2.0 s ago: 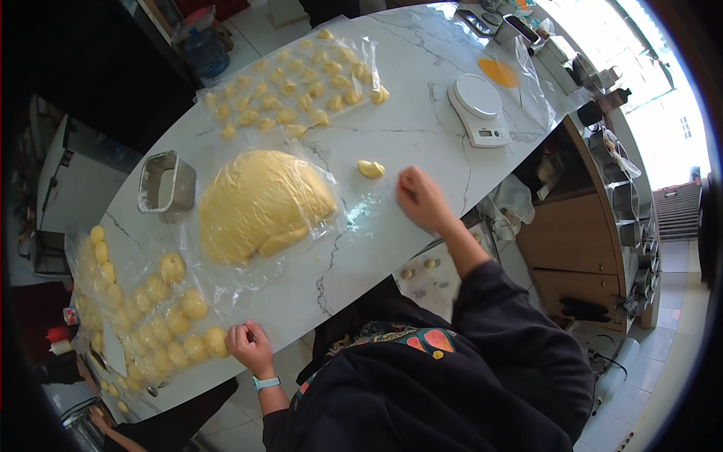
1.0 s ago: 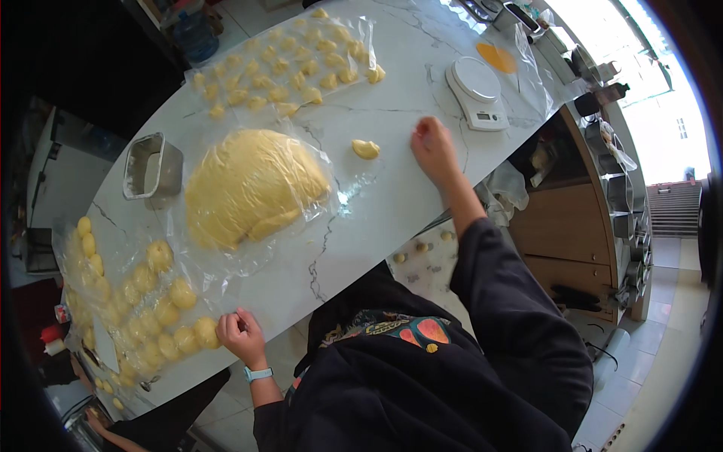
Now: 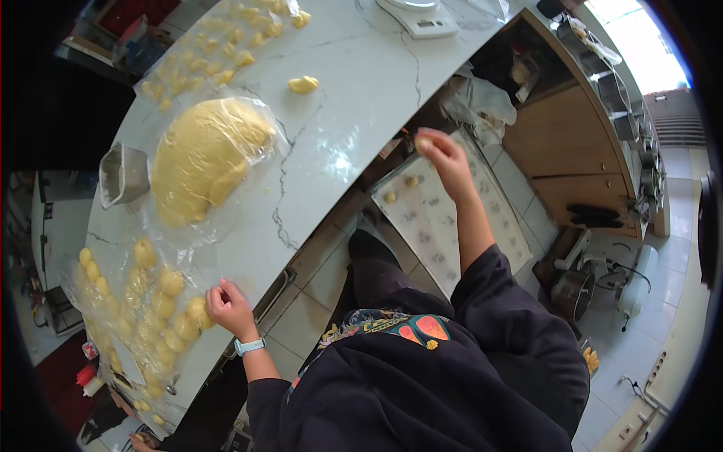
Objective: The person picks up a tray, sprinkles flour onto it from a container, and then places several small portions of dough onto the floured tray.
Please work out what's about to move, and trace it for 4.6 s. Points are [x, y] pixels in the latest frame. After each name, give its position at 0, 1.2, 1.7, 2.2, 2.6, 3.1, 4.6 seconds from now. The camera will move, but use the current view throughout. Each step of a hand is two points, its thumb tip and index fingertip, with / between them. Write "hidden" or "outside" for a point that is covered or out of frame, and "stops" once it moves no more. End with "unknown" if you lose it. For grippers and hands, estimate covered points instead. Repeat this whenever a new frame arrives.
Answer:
small yellow dough ball: [421, 142] [404, 219] stops
small yellow dough ball: [303, 85] [316, 97] [359, 122] [350, 116] [344, 111] [336, 105] [439, 197]
right hand: [422, 143]/[419, 132] [315, 95]/[312, 90] [342, 127]/[347, 115] [336, 76]/[340, 68] [322, 73]/[324, 66] [313, 81]/[326, 61] [438, 194]/[436, 187]

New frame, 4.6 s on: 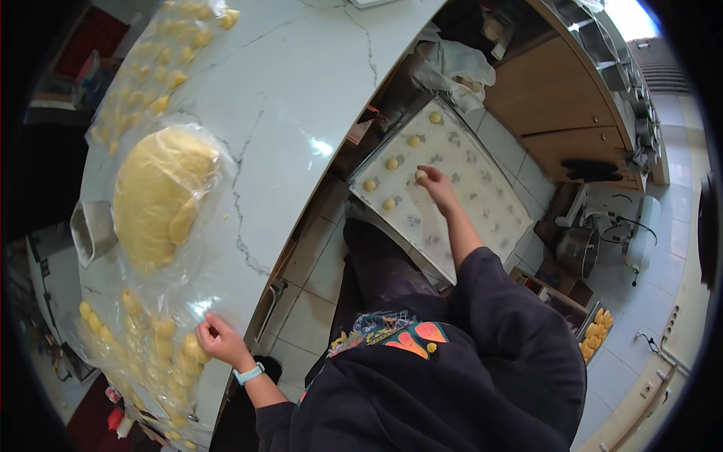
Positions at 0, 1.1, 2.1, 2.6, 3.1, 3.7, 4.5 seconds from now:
small yellow dough ball: [420, 175] hidden hidden [372, 199] [372, 199] [372, 199] hidden
small yellow dough ball: [228, 18] [228, 25] [248, 80] [265, 119] [269, 120] [273, 121] [294, 116]
left hand: [207, 312]/[216, 326] [218, 319]/[230, 334] [217, 311]/[229, 326] [215, 312]/[226, 326] stops
right hand: [418, 173]/[415, 166] [222, 38]/[229, 12] [240, 114]/[242, 106] [256, 105]/[263, 99] [236, 112]/[237, 103] [276, 88]/[275, 76] [292, 127]/[282, 95]

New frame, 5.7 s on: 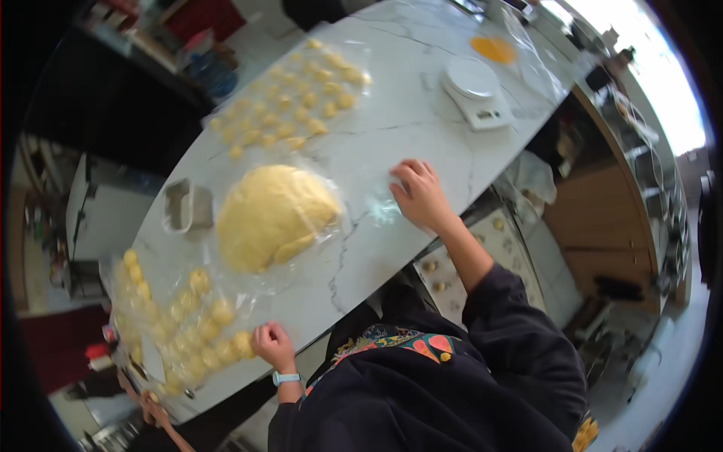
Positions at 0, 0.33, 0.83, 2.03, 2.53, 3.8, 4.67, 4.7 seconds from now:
small yellow dough ball: [346, 101] [346, 101] [346, 101] [349, 97] [383, 122] [398, 182] hidden hidden
left hand: [267, 328]/[271, 338] [279, 328]/[282, 342] [273, 309]/[255, 293] outside/[265, 450] [272, 418]/[269, 402] [301, 325]/[291, 320] [332, 327]/[314, 303] [334, 326]/[316, 302]
right hand: [408, 183]/[409, 170] [347, 107]/[351, 90] [359, 128]/[360, 114] [347, 98]/[347, 87] [384, 122]/[380, 112] [393, 185]/[397, 175] [403, 185]/[405, 179] [402, 173]/[404, 167]

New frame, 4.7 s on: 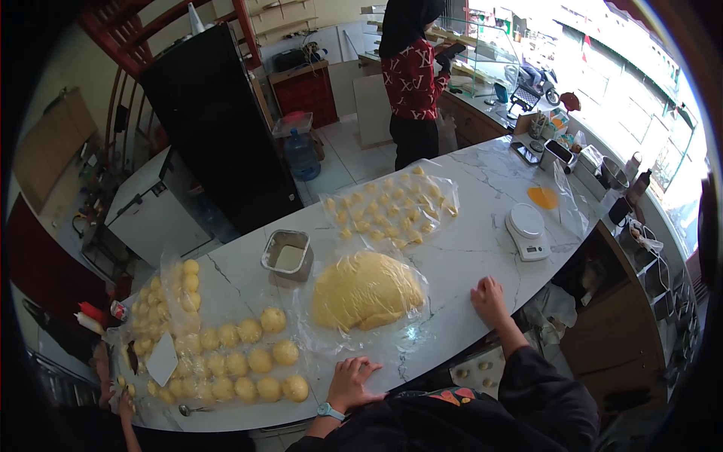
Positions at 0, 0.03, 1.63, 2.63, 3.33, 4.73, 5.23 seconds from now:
right hand: [473, 294]/[475, 290] [473, 285]/[476, 281] [543, 382]/[591, 370] [554, 382]/[608, 372] [475, 260]/[477, 260] [465, 279]/[474, 269] [460, 293]/[461, 288]

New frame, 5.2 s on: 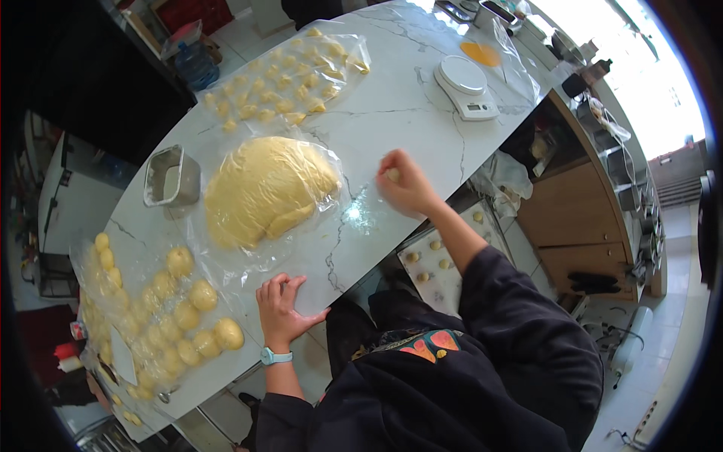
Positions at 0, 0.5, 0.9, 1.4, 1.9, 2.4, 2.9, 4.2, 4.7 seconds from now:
small yellow dough ball: [391, 175] [395, 169] [399, 164] [422, 165] [443, 166] [464, 168] [478, 257] hidden hidden
left hand: [323, 308]/[302, 280] [324, 307]/[303, 279] [324, 308]/[300, 279] [328, 303]/[304, 274] [328, 302]/[303, 272] [325, 303]/[301, 274] [305, 311]/[285, 286] [330, 306]/[305, 282] [329, 303]/[303, 281]
right hand: [389, 164]/[389, 157] [394, 153]/[399, 144] [401, 180]/[405, 141] [404, 150]/[403, 140] [383, 141]/[384, 135] [469, 163]/[464, 147] [469, 257]/[477, 255] [353, 98]/[355, 86] [364, 180]/[365, 171]

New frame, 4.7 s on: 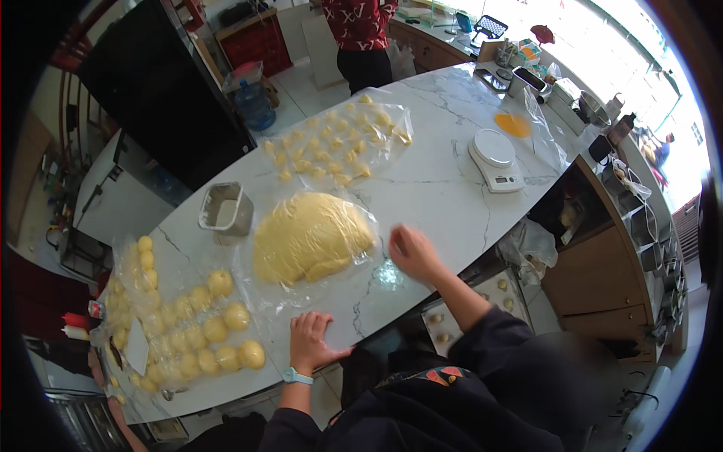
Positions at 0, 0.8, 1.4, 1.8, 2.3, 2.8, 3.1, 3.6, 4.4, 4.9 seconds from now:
small yellow dough ball: hidden hidden [437, 236] [454, 250] [473, 267] [491, 283] [460, 353] [454, 354] stops
right hand: [401, 240]/[404, 233] [409, 243]/[414, 237] [436, 227]/[444, 215] [434, 222]/[436, 216] [418, 231]/[420, 221] [483, 287]/[483, 274] [454, 357]/[456, 349] [467, 329]/[474, 323] [422, 152]/[428, 140] [407, 147]/[411, 138]

